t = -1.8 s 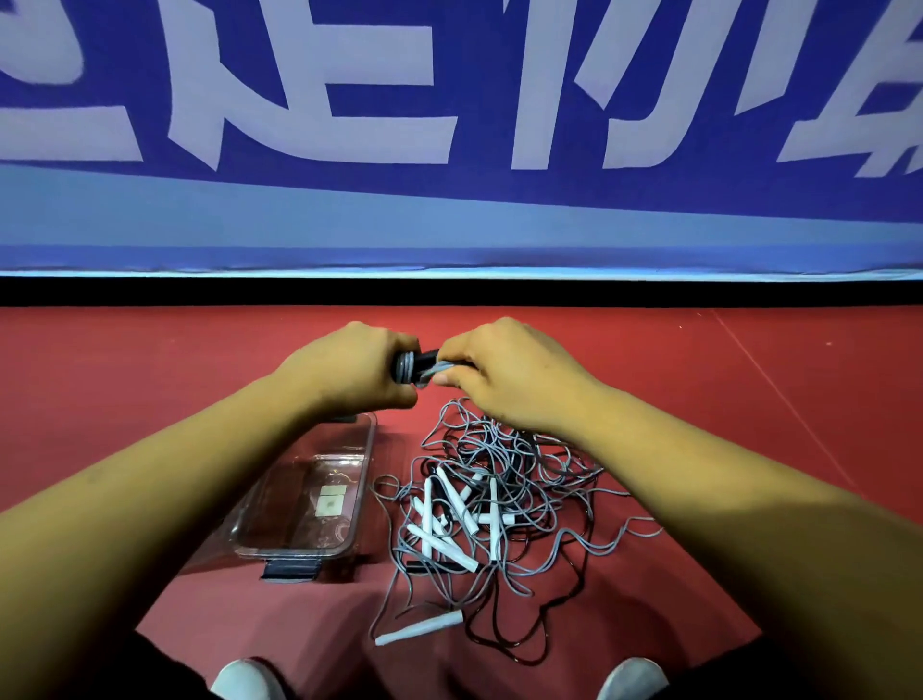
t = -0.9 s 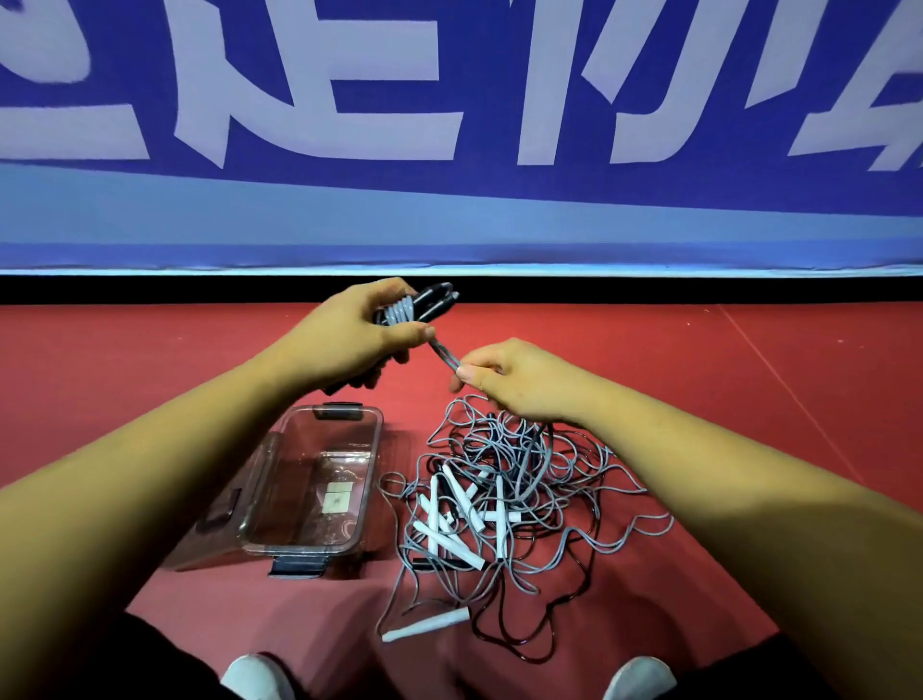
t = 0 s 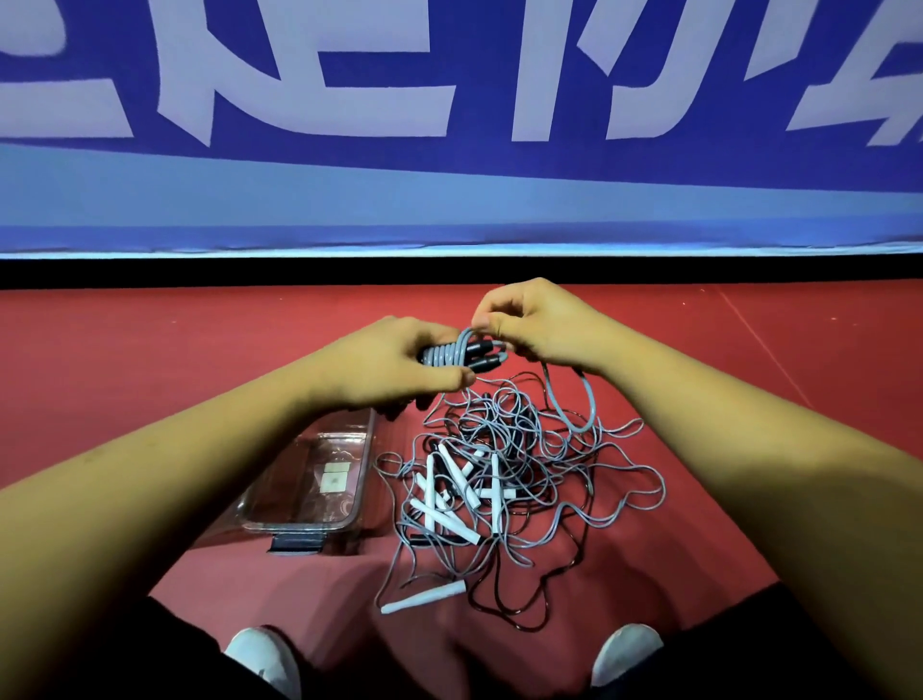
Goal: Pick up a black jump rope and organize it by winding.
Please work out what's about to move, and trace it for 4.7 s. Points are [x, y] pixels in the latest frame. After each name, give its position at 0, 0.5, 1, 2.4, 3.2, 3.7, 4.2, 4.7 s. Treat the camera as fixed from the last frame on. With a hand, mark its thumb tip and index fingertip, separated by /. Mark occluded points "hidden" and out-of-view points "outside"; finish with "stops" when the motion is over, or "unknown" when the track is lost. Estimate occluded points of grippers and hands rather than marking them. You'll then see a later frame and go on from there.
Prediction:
jump rope with black handles and gray cord: [446, 354] [387, 294] [421, 375] [404, 380] [404, 327] [419, 333] [410, 334] [420, 342]
left hand: [474, 374]/[464, 372] [422, 299]/[417, 285] [428, 399]/[412, 381] [402, 413]/[398, 404] [439, 353]/[421, 343] [452, 285]/[459, 294] [450, 292]/[457, 289] [459, 311]/[455, 297]
right hand: [471, 321]/[475, 336] [453, 347]/[459, 359] [435, 347]/[445, 362] [438, 395]/[438, 384] [444, 275]/[463, 318] [480, 281]/[484, 282] [467, 264]/[450, 266] [470, 270]/[455, 259]

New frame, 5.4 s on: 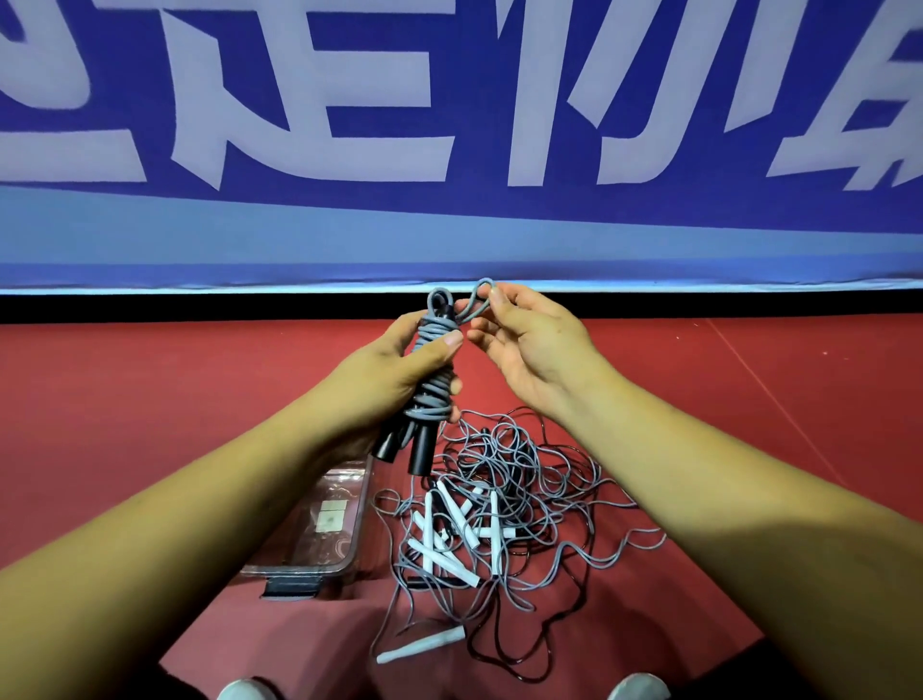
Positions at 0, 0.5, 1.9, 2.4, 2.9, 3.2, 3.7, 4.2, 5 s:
jump rope with black handles and gray cord: [430, 375] [427, 380] [436, 373] [424, 386] [431, 379] [427, 380] [424, 376] [416, 398] [421, 426]
left hand: [462, 340]/[465, 324] [455, 347]/[442, 316] [466, 368]/[456, 333] [454, 350]/[449, 321] [459, 344]/[453, 307] [457, 348]/[455, 298] [456, 342]/[442, 324] [448, 358]/[436, 345] [448, 389]/[435, 378]
right hand: [486, 297]/[477, 294] [461, 318]/[456, 316] [465, 325]/[474, 337] [456, 330]/[448, 321] [463, 306]/[464, 315] [460, 313]/[460, 323] [457, 310]/[462, 275] [451, 325]/[462, 340] [474, 336]/[471, 340]

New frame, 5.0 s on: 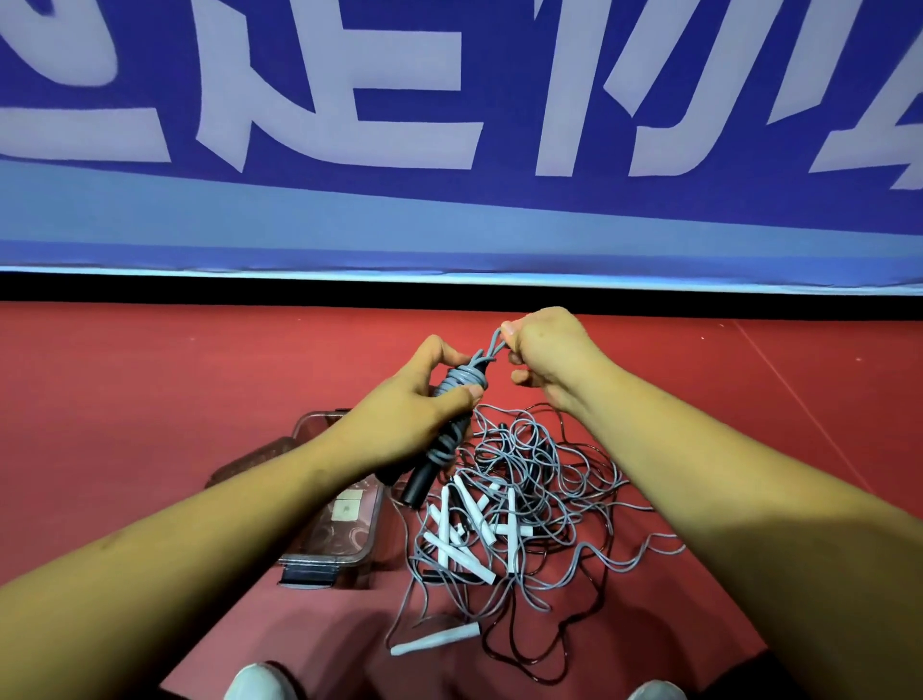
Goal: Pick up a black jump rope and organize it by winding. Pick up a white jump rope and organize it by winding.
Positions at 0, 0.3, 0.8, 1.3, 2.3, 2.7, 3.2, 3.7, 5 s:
jump rope with black handles and gray cord: [447, 421] [384, 436] [349, 462] [366, 490] [357, 500] stops
jump rope with white handles and gray cord: hidden hidden hidden [483, 512] [420, 375] [359, 319] [393, 349] [310, 322] [410, 343]
left hand: [480, 385]/[466, 372] [415, 411]/[408, 407] [366, 457]/[358, 451] [368, 484]/[359, 480] [441, 318]/[435, 357] [384, 254]/[369, 271] [444, 324]/[445, 351] [340, 311]/[338, 321] [454, 319]/[435, 352]
right hand: [504, 329]/[502, 334] [458, 367]/[458, 373] [462, 475]/[471, 473] [456, 513]/[470, 508] [447, 371]/[456, 385] [443, 392]/[440, 404] [454, 315]/[450, 343] [530, 372]/[520, 398] [464, 335]/[456, 355]

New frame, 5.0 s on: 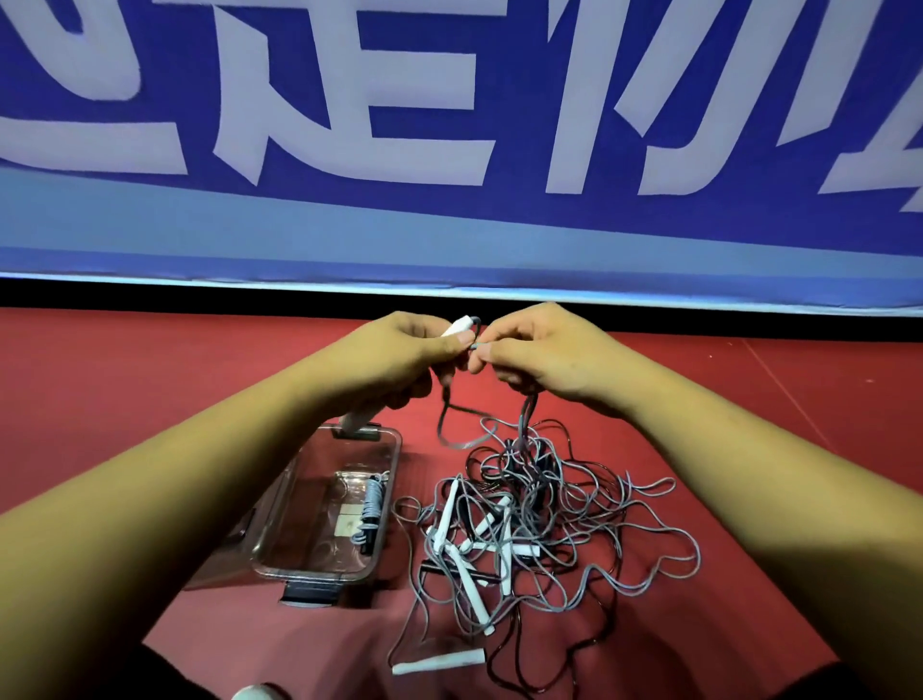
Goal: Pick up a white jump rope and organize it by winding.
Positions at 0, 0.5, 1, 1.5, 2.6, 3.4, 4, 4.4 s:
jump rope with white handles and gray cord: [430, 358] [335, 334] [432, 347] [426, 330] [344, 317] [340, 327] [410, 332] [316, 335]
left hand: [474, 335]/[455, 368] [372, 312]/[373, 322] [476, 318]/[490, 319] [471, 307]/[459, 331] [380, 290]/[371, 307] [372, 282]/[364, 297] [446, 296]/[426, 320] [336, 326]/[338, 332]
right hand: [483, 351]/[476, 372] [539, 373]/[543, 401] [494, 332]/[498, 367] [507, 338]/[510, 361] [555, 395]/[550, 402] [539, 395]/[550, 414] [493, 322]/[507, 359] [537, 379]/[545, 397]

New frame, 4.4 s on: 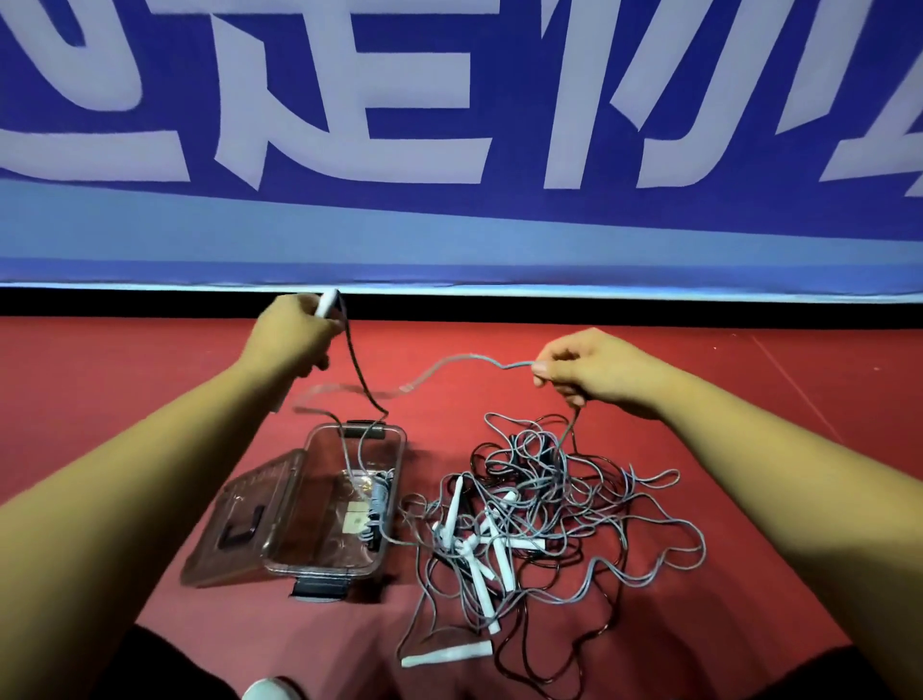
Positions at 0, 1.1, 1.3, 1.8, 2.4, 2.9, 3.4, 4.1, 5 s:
jump rope with white handles and gray cord: [316, 335] [436, 376] [397, 340] [321, 338] [445, 383] [343, 329] [440, 378] [372, 341] [450, 431]
left hand: [336, 325]/[337, 331] [488, 354]/[482, 383] [440, 309]/[421, 327] [352, 295]/[345, 308] [492, 371]/[490, 390] [374, 284]/[369, 301] [493, 368]/[476, 389] [401, 318]/[392, 332] [517, 418]/[489, 409]
right hand: [534, 373]/[541, 390] [489, 368]/[497, 380] [491, 337]/[499, 374] [538, 372]/[550, 404] [495, 388]/[491, 394] [558, 405]/[551, 424] [481, 392]/[491, 393] [490, 407]/[516, 407] [505, 385]/[481, 377]

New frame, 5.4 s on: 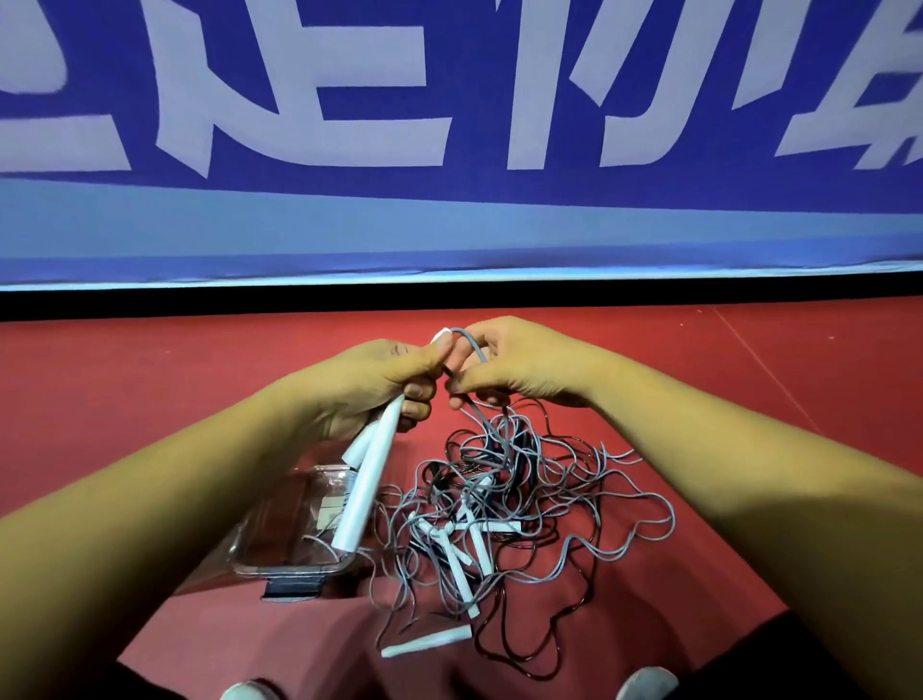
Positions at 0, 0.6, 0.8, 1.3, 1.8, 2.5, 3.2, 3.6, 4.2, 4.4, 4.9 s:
jump rope with white handles and gray cord: [389, 419] [410, 375] [411, 377] [427, 368] [415, 318] [355, 273] [263, 261] [369, 306] [417, 350] [391, 381] [333, 245]
left hand: [455, 338]/[432, 376] [453, 377]/[454, 367] [453, 385]/[449, 376] [429, 400]/[449, 388] [436, 355]/[434, 351] [366, 251]/[403, 256] [297, 250]/[285, 264] [392, 323]/[382, 323] [424, 393]/[419, 393] [368, 430]/[365, 419] [360, 294]/[351, 277]
right hand: [454, 390]/[452, 374] [495, 328]/[470, 335] [474, 298]/[457, 327] [486, 311]/[479, 332] [494, 286]/[474, 306] [401, 346]/[393, 375] [379, 383]/[385, 399] [456, 303]/[457, 314] [495, 341]/[523, 352] [508, 351]/[514, 353] [472, 340]/[464, 362]

